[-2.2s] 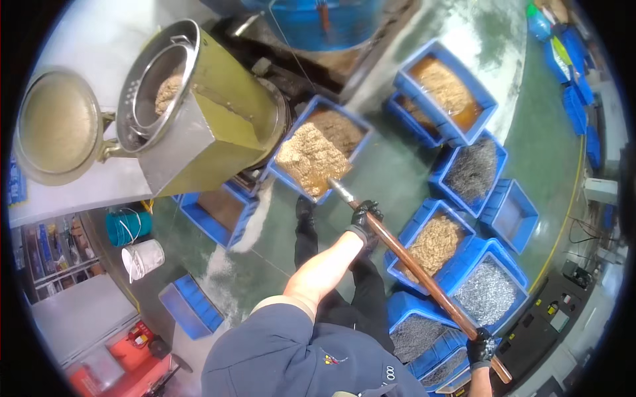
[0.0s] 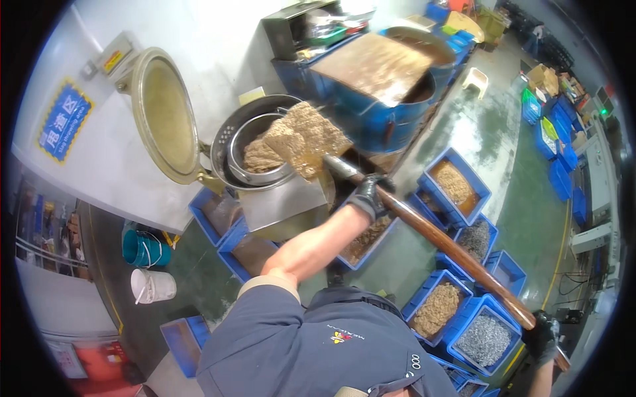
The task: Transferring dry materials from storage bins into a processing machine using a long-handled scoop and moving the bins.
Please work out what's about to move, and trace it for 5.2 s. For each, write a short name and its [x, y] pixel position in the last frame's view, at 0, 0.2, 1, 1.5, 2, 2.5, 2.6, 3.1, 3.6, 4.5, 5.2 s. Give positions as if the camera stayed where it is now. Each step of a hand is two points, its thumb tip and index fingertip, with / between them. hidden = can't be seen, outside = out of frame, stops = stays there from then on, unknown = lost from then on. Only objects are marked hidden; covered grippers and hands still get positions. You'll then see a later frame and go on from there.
long wooden-handled metal shovel: [405, 213] [362, 215] [357, 223] [381, 224] [429, 280] [417, 255] [405, 242] [378, 173] [268, 220] [251, 285] [283, 280]
left hand: [383, 172]/[393, 173] [342, 180]/[339, 181] [313, 165]/[316, 168] [364, 177]/[367, 181] [425, 258]/[427, 259] [390, 244]/[395, 246] [377, 237]/[383, 238] [348, 216]/[355, 213] [226, 231]/[224, 214] [214, 295]/[216, 299] [241, 314]/[239, 320]
right hand: [528, 327]/[533, 324] [471, 316]/[476, 312] [427, 307]/[420, 308] [454, 324]/[454, 318] [476, 339]/[480, 338] [432, 253]/[431, 252] [413, 234]/[412, 232] [369, 159]/[373, 141] [275, 234]/[275, 213] [247, 297]/[244, 289] [437, 355]/[436, 359]

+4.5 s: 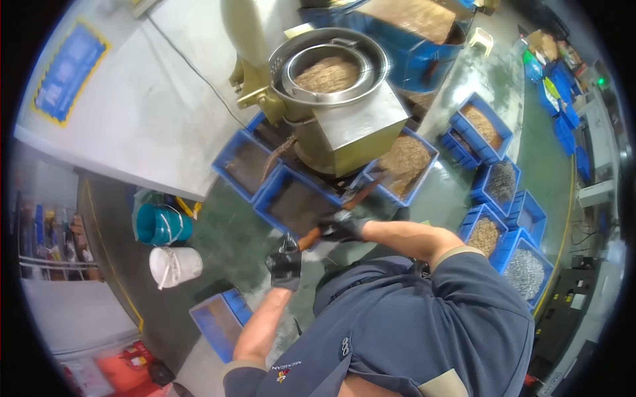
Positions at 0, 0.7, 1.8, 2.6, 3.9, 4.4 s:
long wooden-handled metal shovel: [333, 218] [348, 220] [375, 226] [376, 235] [381, 228] [363, 232]
left hand: [288, 240]/[289, 245] [307, 267]/[302, 276] [336, 303]/[330, 307] [323, 317]/[320, 323] [306, 334]/[300, 335] [256, 346]/[251, 342]
right hand: [325, 237]/[320, 228] [515, 266]/[513, 272] [376, 204]/[375, 204] [378, 217]/[377, 215] [390, 198]/[390, 196] [386, 182]/[388, 184]

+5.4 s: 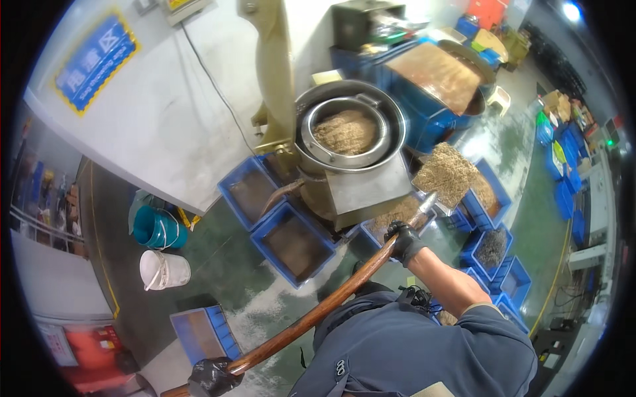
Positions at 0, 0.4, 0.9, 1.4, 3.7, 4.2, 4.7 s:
long wooden-handled metal shovel: [353, 285] [323, 256] [313, 231] [300, 240] [286, 249] [291, 242] [308, 253]
left hand: [241, 375]/[240, 369] [237, 391]/[231, 385] [280, 369]/[271, 366] [264, 396]/[256, 388] [227, 396]/[213, 386] [250, 387]/[238, 379] [267, 380]/[264, 370]
right hand: [393, 221]/[395, 226] [348, 182]/[350, 186] [316, 159]/[315, 169] [304, 177]/[302, 186] [304, 167]/[297, 177] [300, 171]/[295, 180] [326, 204]/[315, 204]

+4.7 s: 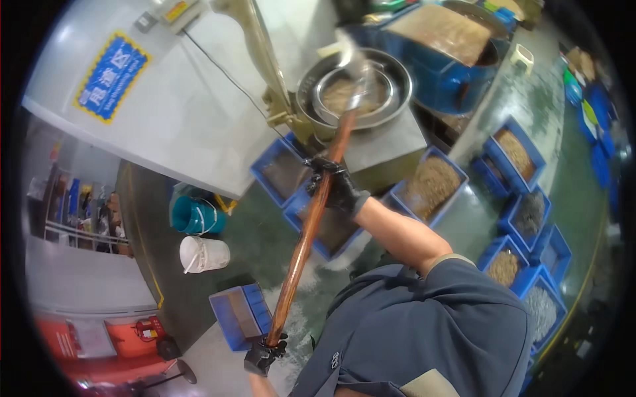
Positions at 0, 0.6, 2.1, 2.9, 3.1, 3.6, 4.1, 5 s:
long wooden-handled metal shovel: [315, 210] [350, 243] [385, 263] [406, 252] [384, 252] [390, 243] [391, 245] [405, 240]
left hand: [280, 346]/[280, 337] [282, 273]/[279, 266] [349, 310]/[346, 293] [358, 295]/[356, 288] [342, 292]/[340, 288] [338, 285]/[337, 279] [333, 321]/[321, 321] [355, 295]/[353, 296]
right hand: [324, 159]/[315, 161] [379, 214]/[373, 218] [388, 240]/[385, 245] [485, 300]/[485, 300] [480, 304]/[474, 308] [478, 266]/[472, 272] [426, 225]/[426, 225] [415, 222]/[414, 224]

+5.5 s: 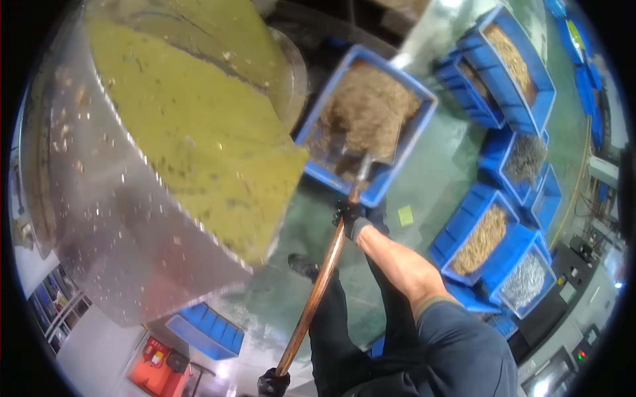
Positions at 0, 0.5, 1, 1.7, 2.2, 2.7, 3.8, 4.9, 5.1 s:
long wooden-handled metal shovel: [335, 248] [327, 279] [298, 357] outside outside hidden hidden [159, 392] [148, 391]
left hand: [274, 369]/[274, 372] [279, 396]/[274, 395] outside outside outside unknown
right hand: [338, 199]/[337, 201] [329, 239]/[329, 241] [309, 298]/[315, 296] [300, 348]/[300, 367] [215, 376]/[218, 394] [47, 310]/[56, 331] unknown

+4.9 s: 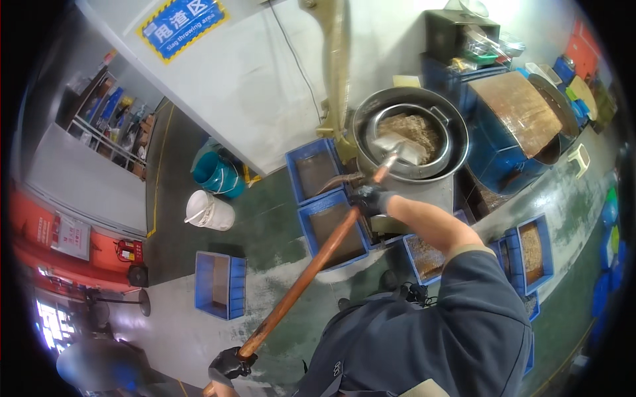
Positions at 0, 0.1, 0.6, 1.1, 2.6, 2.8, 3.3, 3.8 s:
long wooden-handled metal shovel: [328, 248] [318, 243] [321, 250] [332, 255] [317, 265] [303, 273] [326, 284] [362, 271]
left hand: [251, 351]/[249, 350] [236, 355]/[236, 352] [232, 371]/[226, 368] [283, 347]/[268, 340] [243, 386]/[235, 379] [226, 377]/[217, 367] [211, 330]/[209, 323] [291, 273]/[303, 261]
right hand: [370, 201]/[362, 196] [352, 199]/[343, 196] [365, 206]/[356, 202] [382, 181]/[376, 177] [360, 207]/[354, 204] [355, 203]/[350, 199] [382, 251]/[384, 240] [393, 269]/[396, 260]

